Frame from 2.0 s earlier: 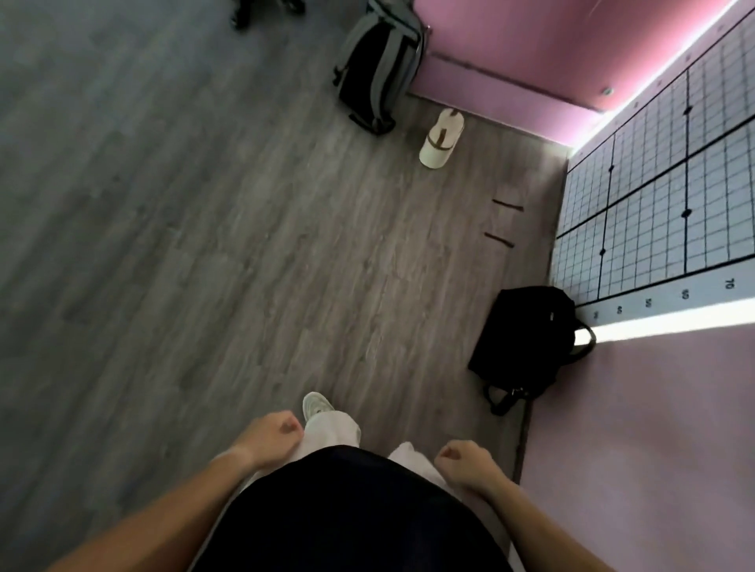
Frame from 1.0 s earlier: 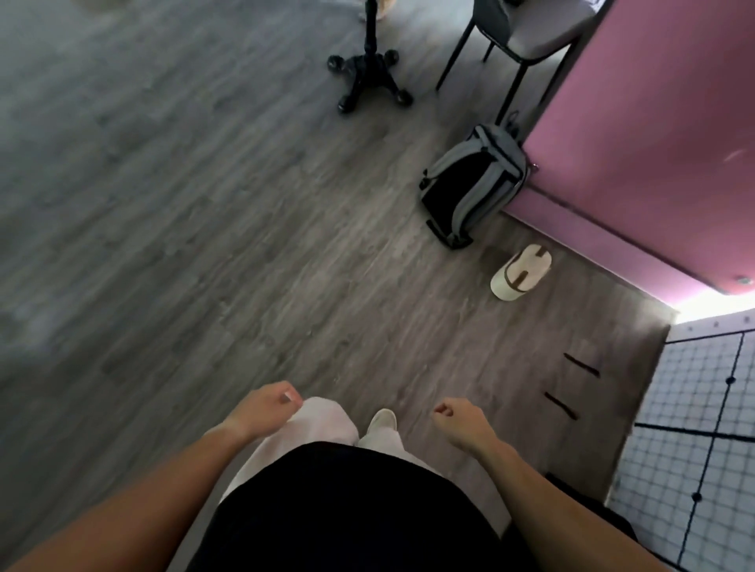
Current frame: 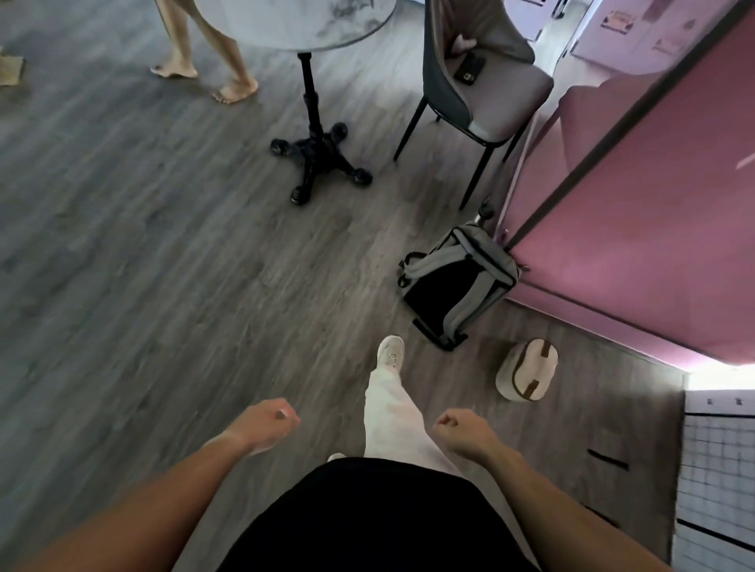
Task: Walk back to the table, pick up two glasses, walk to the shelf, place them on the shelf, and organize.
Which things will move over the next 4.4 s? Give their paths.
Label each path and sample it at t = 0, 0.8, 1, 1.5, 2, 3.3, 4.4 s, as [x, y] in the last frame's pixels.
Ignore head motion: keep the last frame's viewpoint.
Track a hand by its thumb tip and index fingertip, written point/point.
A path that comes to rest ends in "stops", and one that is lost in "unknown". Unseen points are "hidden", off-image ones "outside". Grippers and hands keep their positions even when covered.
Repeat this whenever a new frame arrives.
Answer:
left hand: [294, 420]/[293, 427] [311, 213]/[312, 216] [300, 170]/[300, 171] [277, 80]/[279, 84] [266, 5]/[266, 15] outside outside
right hand: [436, 428]/[436, 438] [427, 218]/[430, 228] [413, 176]/[422, 188] [356, 73]/[361, 91] outside/[342, 4] outside outside

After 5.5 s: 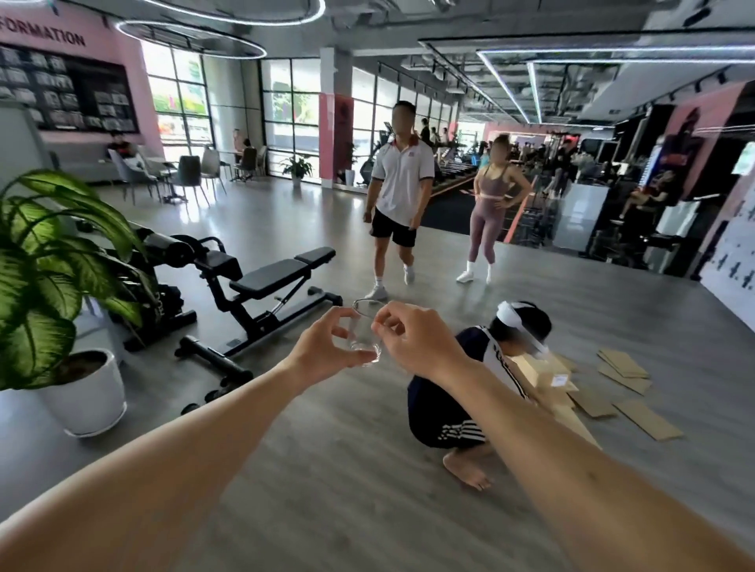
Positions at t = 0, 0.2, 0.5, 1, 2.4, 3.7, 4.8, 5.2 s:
clear drinking glass: [367, 330] [335, 309] [245, 313] outside hidden hidden hidden hidden
left hand: [377, 355]/[359, 313] [343, 330]/[325, 295] [262, 333]/[237, 307] outside unknown
right hand: [373, 324]/[373, 325] [340, 302]/[341, 302] [255, 307]/[253, 308] outside unknown

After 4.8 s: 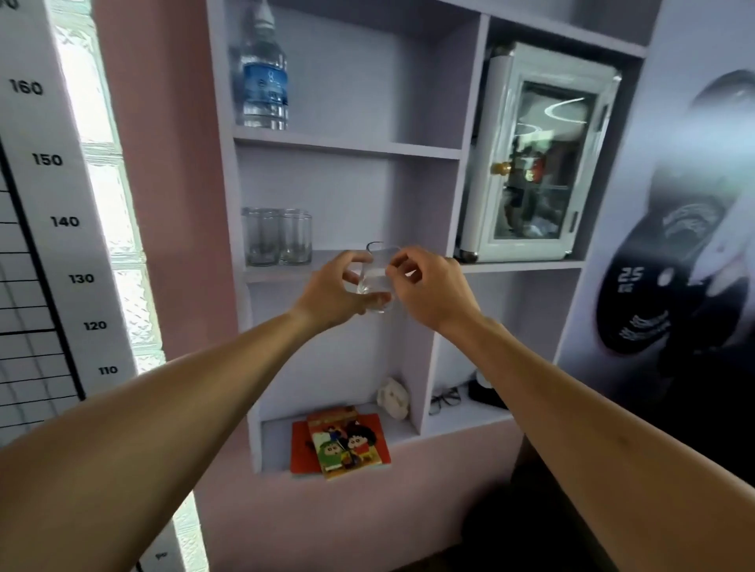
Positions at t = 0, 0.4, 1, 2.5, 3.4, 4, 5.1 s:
clear drinking glass: [377, 276] [346, 249] [341, 241] hidden [326, 227] stops
clear drinking glass: [296, 238] [296, 238] [296, 238] [297, 235] [358, 237] [359, 229] [358, 223]
left hand: [387, 295]/[369, 261] [364, 259]/[337, 235] [360, 252]/[326, 236] [311, 250]/[297, 257] [361, 251]/[350, 244] [362, 255]/[356, 237] [276, 263]/[275, 267]
right hand: [389, 267]/[387, 269] [357, 235]/[357, 237] [351, 228]/[349, 228] [316, 228]/[311, 214] [362, 229]/[363, 222] [372, 236]/[368, 212] [275, 225]/[266, 217]

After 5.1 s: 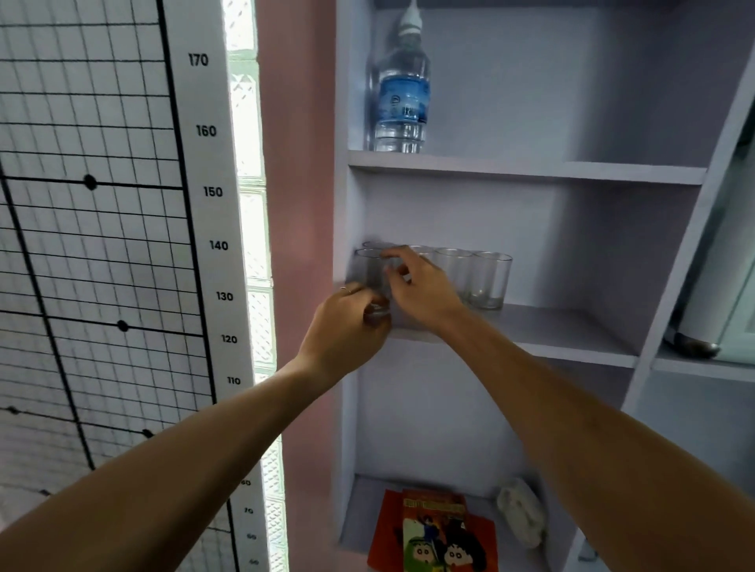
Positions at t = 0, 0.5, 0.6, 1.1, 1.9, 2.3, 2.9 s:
clear drinking glass: [372, 281] [447, 292] [482, 297] [541, 294] [533, 286] stops
left hand: [381, 315]/[380, 319] [461, 312]/[443, 297] [493, 315]/[472, 299] [543, 317]/[526, 297] [548, 321]/[526, 300] [524, 311]/[515, 303] [461, 303]/[443, 252]
right hand: [389, 267]/[382, 256] [470, 276]/[464, 275] [501, 279]/[494, 278] [558, 294]/[557, 265] [552, 296]/[551, 256] [539, 293]/[547, 254] [482, 299]/[491, 254]

